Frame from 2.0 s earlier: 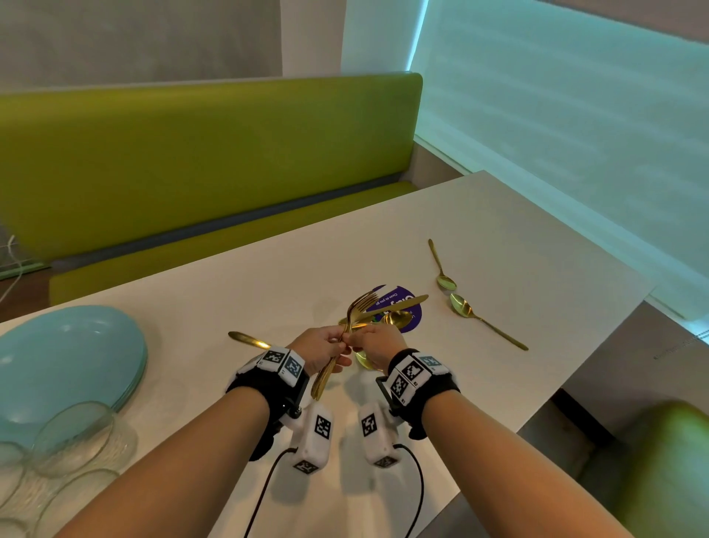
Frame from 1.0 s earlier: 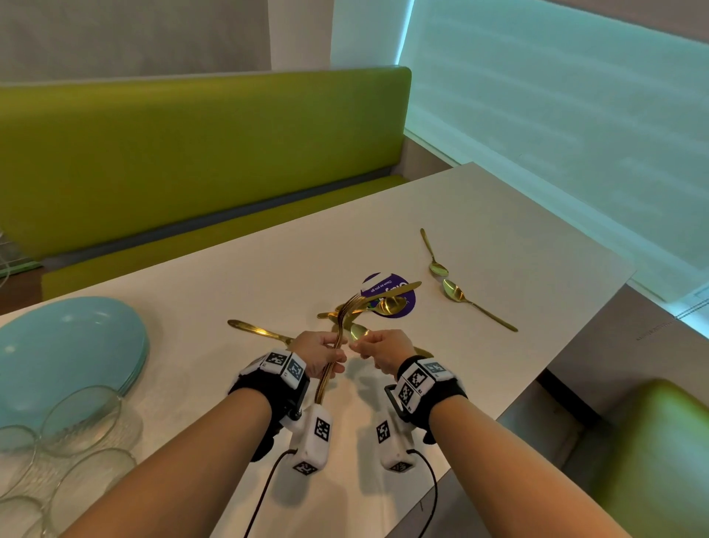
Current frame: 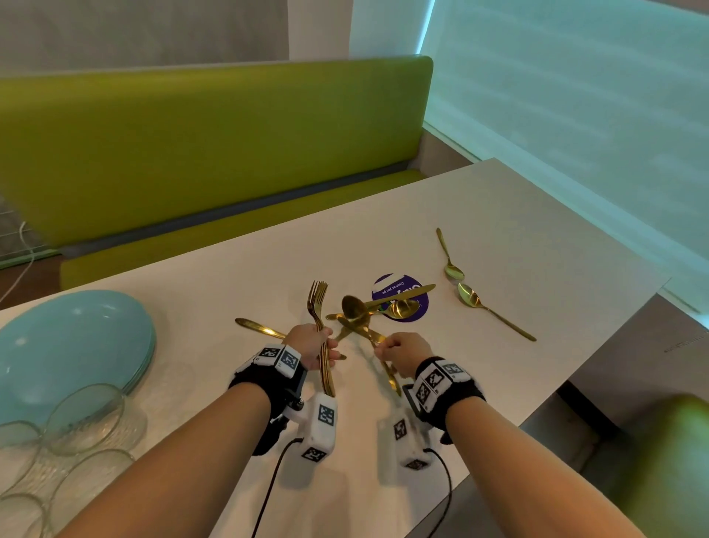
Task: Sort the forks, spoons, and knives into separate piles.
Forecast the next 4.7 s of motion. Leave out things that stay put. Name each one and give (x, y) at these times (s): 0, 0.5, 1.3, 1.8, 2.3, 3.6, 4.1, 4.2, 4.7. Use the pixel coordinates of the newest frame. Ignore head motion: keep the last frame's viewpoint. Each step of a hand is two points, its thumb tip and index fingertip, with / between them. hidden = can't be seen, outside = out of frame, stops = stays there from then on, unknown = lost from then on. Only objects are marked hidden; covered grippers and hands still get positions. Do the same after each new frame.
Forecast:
bunch of gold forks and spoons: (322, 336) (323, 325) (311, 321) (300, 316) (301, 315) (376, 315) (392, 301) (394, 301) (396, 295)
gold spoon: (372, 344) (330, 319) hidden hidden hidden hidden hidden hidden hidden
gold spoon: (381, 311) (381, 311) (381, 311) (381, 311) (399, 292) hidden hidden hidden hidden
gold spoon: (494, 313) (494, 313) (494, 313) (494, 313) (494, 313) (494, 313) (484, 307) (479, 311) (436, 286)
left hand: (328, 330)/(333, 334) (330, 319)/(338, 327) (320, 318)/(322, 316) (306, 309)/(310, 310) (308, 308)/(312, 311) (386, 323)/(388, 312) (400, 296)/(404, 297) (401, 296)/(404, 297) (405, 288)/(404, 291)
right hand: (376, 349)/(376, 353) (333, 329)/(330, 334) (326, 325)/(326, 329) (377, 307)/(381, 314) (387, 294)/(387, 308) (394, 301)/(400, 311) (494, 318)/(491, 320) (494, 320)/(488, 322) (430, 285)/(433, 291)

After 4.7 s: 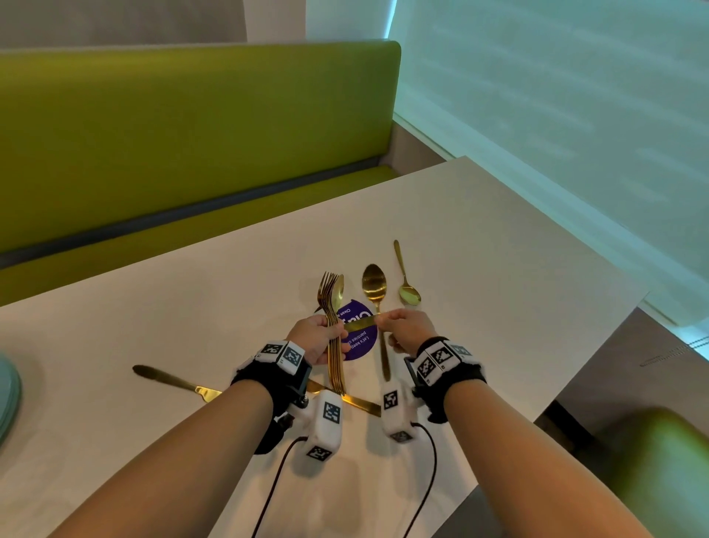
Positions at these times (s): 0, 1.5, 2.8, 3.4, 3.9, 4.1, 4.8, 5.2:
bunch of gold forks and spoons: (333, 331) (292, 301) (219, 406) (158, 481) (166, 471) (175, 460) (194, 432) (177, 424)
gold spoon: (404, 275) (398, 256) hidden hidden hidden hidden hidden hidden
left hand: (343, 322)/(344, 324) (301, 302)/(304, 300) (244, 409)/(251, 399) (216, 468)/(214, 450) (212, 476)/(221, 447) (217, 460)/(224, 437) (229, 432)/(235, 416) (213, 419)/(217, 404)
right hand: (375, 317)/(378, 324) (403, 270)/(404, 276) (242, 391)/(247, 385) (214, 448)/(218, 447) (231, 463)/(220, 464) (237, 451)/(230, 452) (227, 411)/(241, 404) (257, 401)/(251, 384)

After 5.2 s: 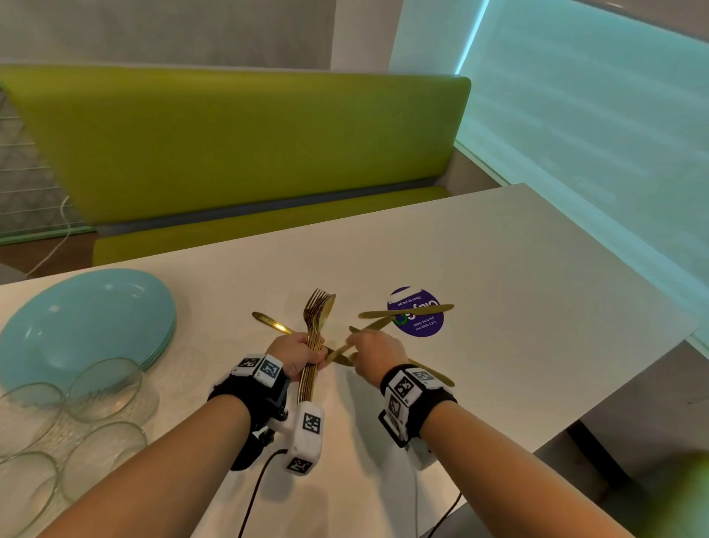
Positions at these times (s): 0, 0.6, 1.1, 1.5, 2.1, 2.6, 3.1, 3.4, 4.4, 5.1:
bunch of gold forks and spoons: (314, 345) (281, 361) (257, 486) outside outside outside outside hidden hidden hidden
gold knife: (421, 367) (421, 367) (421, 367) (421, 367) (421, 367) (421, 367) (421, 367) (421, 367) (399, 356) (362, 318)
left hand: (324, 355)/(327, 345) (294, 362)/(294, 351) (256, 499)/(263, 470) outside outside outside (180, 534)/(192, 493) (274, 432)/(275, 413) (317, 320)/(314, 316) (355, 329)/(345, 316)
right hand: (355, 350)/(347, 338) (387, 358)/(388, 354) (368, 402)/(371, 399) (350, 432)/(353, 422) (321, 479)/(325, 466) (294, 506)/(304, 487) (307, 493)/(314, 477) (350, 423)/(353, 410) (408, 359)/(413, 358) (363, 321)/(361, 328)

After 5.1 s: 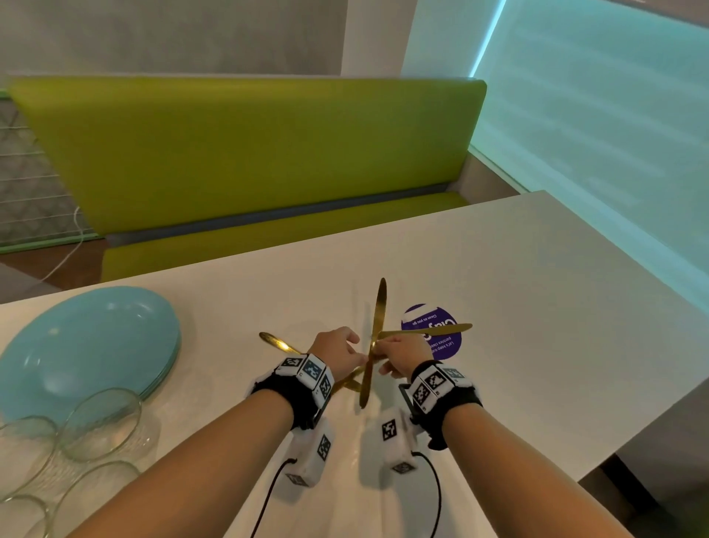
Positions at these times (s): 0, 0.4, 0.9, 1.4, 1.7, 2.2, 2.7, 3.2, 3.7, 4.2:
gold knife: (374, 342) (352, 335) (317, 322) (303, 319) (303, 318) (302, 316) (304, 319) (313, 331) (306, 323) (300, 326)
gold knife: (424, 332) (424, 332) (421, 330) (416, 325) (414, 321) (391, 311) (320, 316) (314, 333) hidden hidden
left hand: (367, 355)/(356, 339) (357, 361)/(350, 347) (318, 339)/(325, 332) (306, 321)/(315, 326) (309, 320)/(315, 326) (307, 319)/(314, 324) (309, 320)/(315, 326) (318, 330)/(322, 341) (303, 328)/(313, 336) (301, 330)/(307, 336)
right hand: (375, 345)/(373, 353) (356, 347)/(352, 349) (410, 322)/(416, 340) (403, 322)/(405, 321) (399, 332)/(404, 331) (391, 326)/(395, 320) (323, 325)/(320, 330) (316, 344)/(319, 349) (352, 361)/(371, 378) (353, 363)/(355, 371)

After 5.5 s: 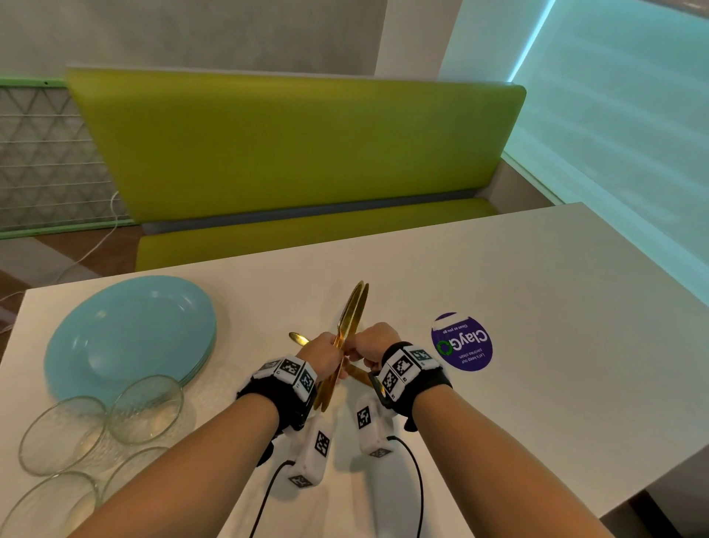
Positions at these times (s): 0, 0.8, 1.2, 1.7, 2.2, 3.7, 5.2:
gold knife: (340, 342) (308, 324) (305, 324) (327, 329) (360, 362) outside outside
gold knife: (349, 367) (327, 354) (322, 353) (356, 355) (372, 353) hidden hidden
left hand: (342, 351)/(348, 351) (306, 339)/(312, 335) (307, 343)/(310, 335) (321, 352)/(322, 342) (360, 376)/(369, 374) outside outside
right hand: (348, 347)/(352, 356) (343, 356)/(342, 353) (340, 355)/(341, 357) (356, 342)/(355, 346) (366, 351)/(365, 352) outside outside

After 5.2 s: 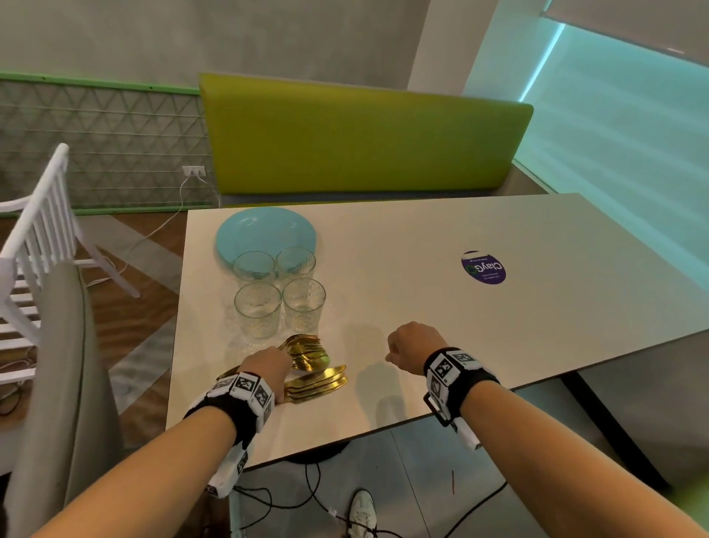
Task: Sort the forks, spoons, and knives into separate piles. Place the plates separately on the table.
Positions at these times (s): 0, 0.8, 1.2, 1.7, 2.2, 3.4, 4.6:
stack of light blue plates: (266, 241) (266, 241) (266, 241) (267, 242) (279, 211) (455, 241) (441, 245)
left hand: (281, 395)/(281, 372) (305, 205)/(290, 207) (229, 218)/(215, 210) (228, 246)/(221, 239) (240, 217)/(232, 201) (426, 198)/(406, 231) (410, 221)/(398, 230)
right hand: (388, 351)/(397, 350) (364, 252)/(371, 255) (330, 244)/(336, 244) (300, 250)/(314, 245) (316, 224)/(328, 213) (495, 261)/(497, 256) (574, 317)/(571, 318)

